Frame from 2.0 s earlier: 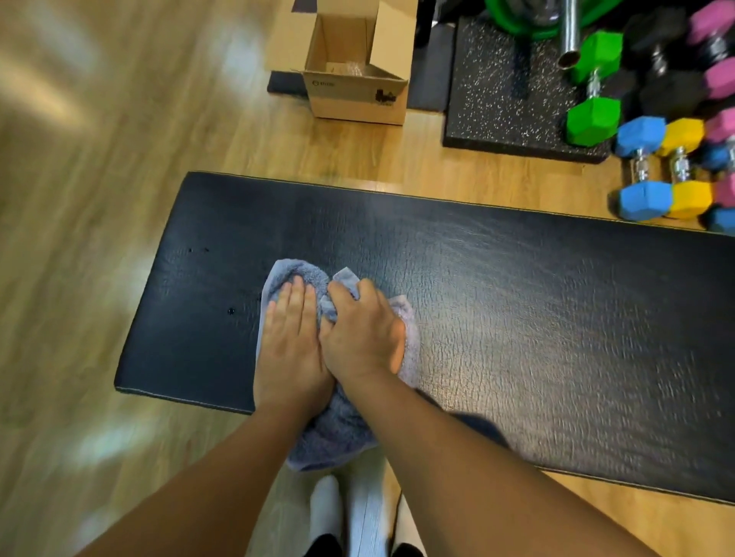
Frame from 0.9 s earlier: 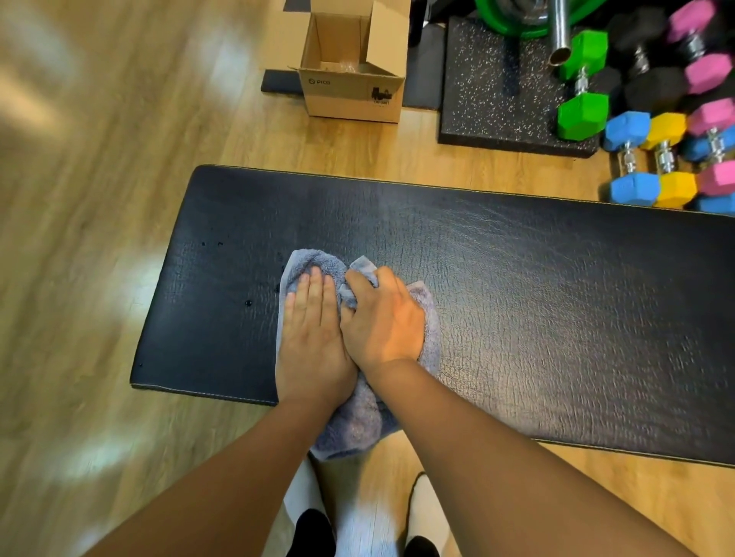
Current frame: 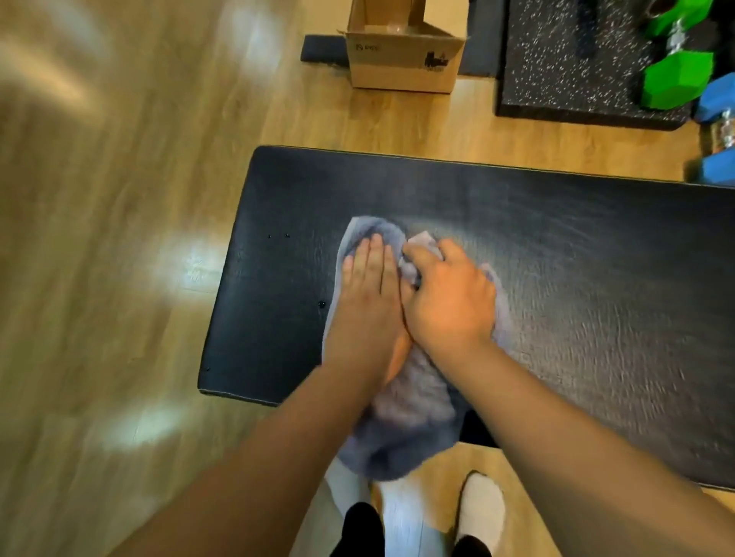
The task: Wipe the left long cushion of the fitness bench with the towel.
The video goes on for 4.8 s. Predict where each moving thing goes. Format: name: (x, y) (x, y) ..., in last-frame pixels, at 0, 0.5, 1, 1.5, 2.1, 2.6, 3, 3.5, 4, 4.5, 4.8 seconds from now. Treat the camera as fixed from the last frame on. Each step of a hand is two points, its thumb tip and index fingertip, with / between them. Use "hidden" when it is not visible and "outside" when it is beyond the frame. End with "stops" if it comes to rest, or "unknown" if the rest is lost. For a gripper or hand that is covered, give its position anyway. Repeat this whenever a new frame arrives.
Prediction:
blue-grey towel: (411, 347) (377, 371) (369, 270) (326, 367) (306, 320) (294, 293) (299, 272) (283, 351) (290, 390) (376, 405) (348, 390)
left hand: (399, 297)/(382, 248) (366, 316)/(353, 270) (368, 191)/(352, 149) (310, 349)/(301, 312) (283, 266)/(266, 226) (274, 227)/(261, 194) (249, 222)/(237, 206) (218, 315)/(215, 303) (254, 388)/(191, 375) (337, 390)/(284, 376) (301, 376)/(243, 362)
right hand: (405, 271)/(405, 260) (376, 297)/(375, 279) (383, 171)/(384, 171) (314, 343)/(315, 318) (287, 245)/(292, 235) (270, 197)/(277, 198) (254, 191)/(256, 187) (217, 292)/(211, 283) (221, 381)/(199, 367) (333, 389)/(314, 372) (291, 366)/(273, 355)

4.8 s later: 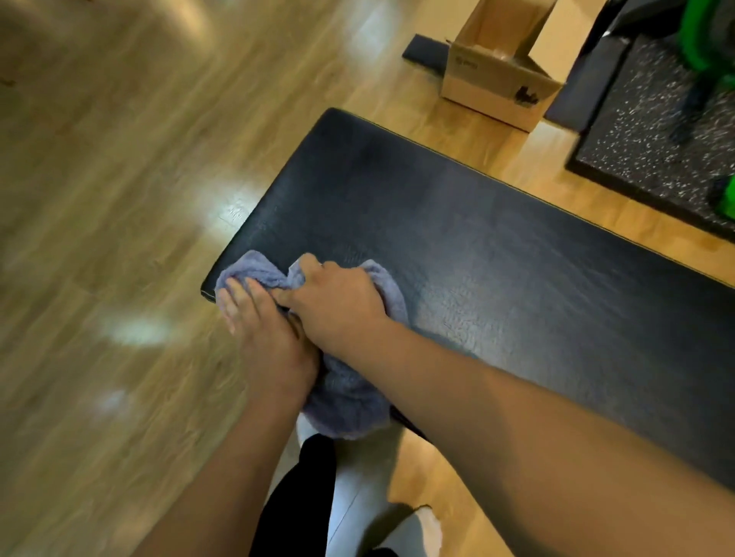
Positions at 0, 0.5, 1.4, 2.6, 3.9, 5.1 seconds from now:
blue-grey towel: (324, 342) (288, 265) (418, 220) outside outside (430, 432)
left hand: (289, 314)/(245, 282) (261, 194)/(245, 183) (471, 147)/(448, 162) outside outside (434, 427)/(472, 412)
right hand: (283, 297)/(272, 285) (254, 187)/(252, 191) (479, 144)/(479, 162) outside outside (472, 491)/(503, 441)

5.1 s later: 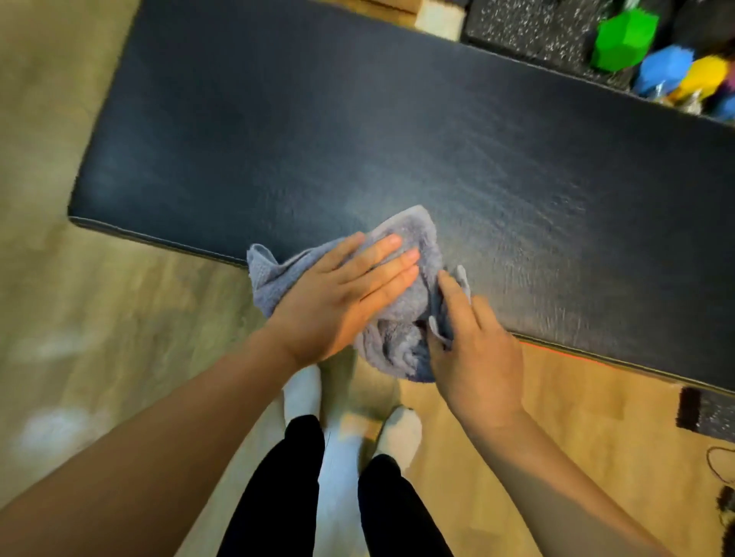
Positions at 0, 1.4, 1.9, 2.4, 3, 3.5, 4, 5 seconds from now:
blue-grey towel: (373, 293) (100, 172) (160, 120) (229, 48) (280, 160) (215, 127) (187, 81) outside
left hand: (374, 285)/(406, 261) (102, 160)/(112, 178) outside/(173, 18) (228, 53)/outside (285, 197)/(262, 136) (205, 123)/(196, 91) (180, 79)/(164, 43) outside
right hand: (424, 333)/(440, 278) (53, 147)/(72, 56) (174, 42)/outside (289, 0)/outside (292, 188)/(321, 151) (224, 126)/(234, 107) (196, 68)/(223, 81) outside

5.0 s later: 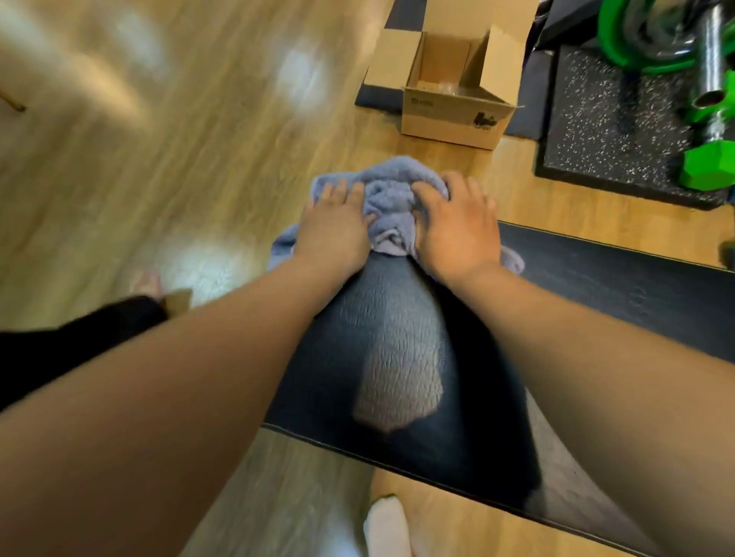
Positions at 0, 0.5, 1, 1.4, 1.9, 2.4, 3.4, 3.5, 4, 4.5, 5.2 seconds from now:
blue-grey towel: (390, 216) (385, 217) (342, 343) (490, 423) (538, 268) (642, 472) outside (693, 422) (472, 269) (409, 345) (346, 243)
left hand: (369, 210)/(355, 183) (356, 225)/(344, 188) (316, 357)/(305, 313) (474, 441)/(469, 382) (527, 258)/(513, 216) (631, 485)/(610, 421) outside/(712, 410) (676, 430)/(659, 365) (463, 265)/(452, 223) (394, 348)/(385, 299) (325, 231)/(322, 225)
right hand: (421, 214)/(422, 197) (410, 214)/(421, 209) (382, 347)/(393, 347) (519, 463)/(526, 443) (575, 259)/(577, 256) (694, 511)/(685, 488) outside outside/(726, 409) (506, 258)/(508, 253) (433, 344)/(441, 330) (365, 221)/(372, 209)

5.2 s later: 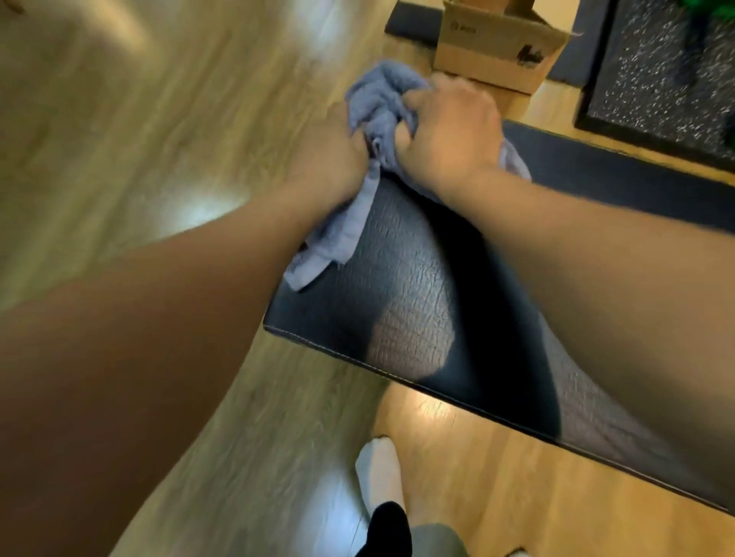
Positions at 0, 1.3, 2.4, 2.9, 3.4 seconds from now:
blue-grey towel: (379, 149) outside outside outside outside
left hand: (358, 130)/(352, 131) outside outside outside outside
right hand: (407, 118)/(412, 110) outside outside outside outside

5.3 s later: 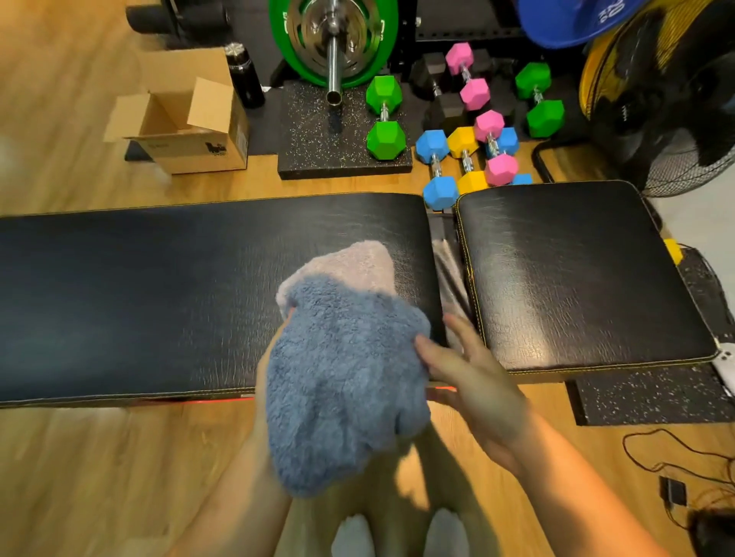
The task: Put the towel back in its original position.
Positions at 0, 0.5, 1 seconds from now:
blue-grey towel: (347, 362) (641, 384) outside
right hand: (406, 345)/(421, 310) (681, 369)/(664, 346) outside

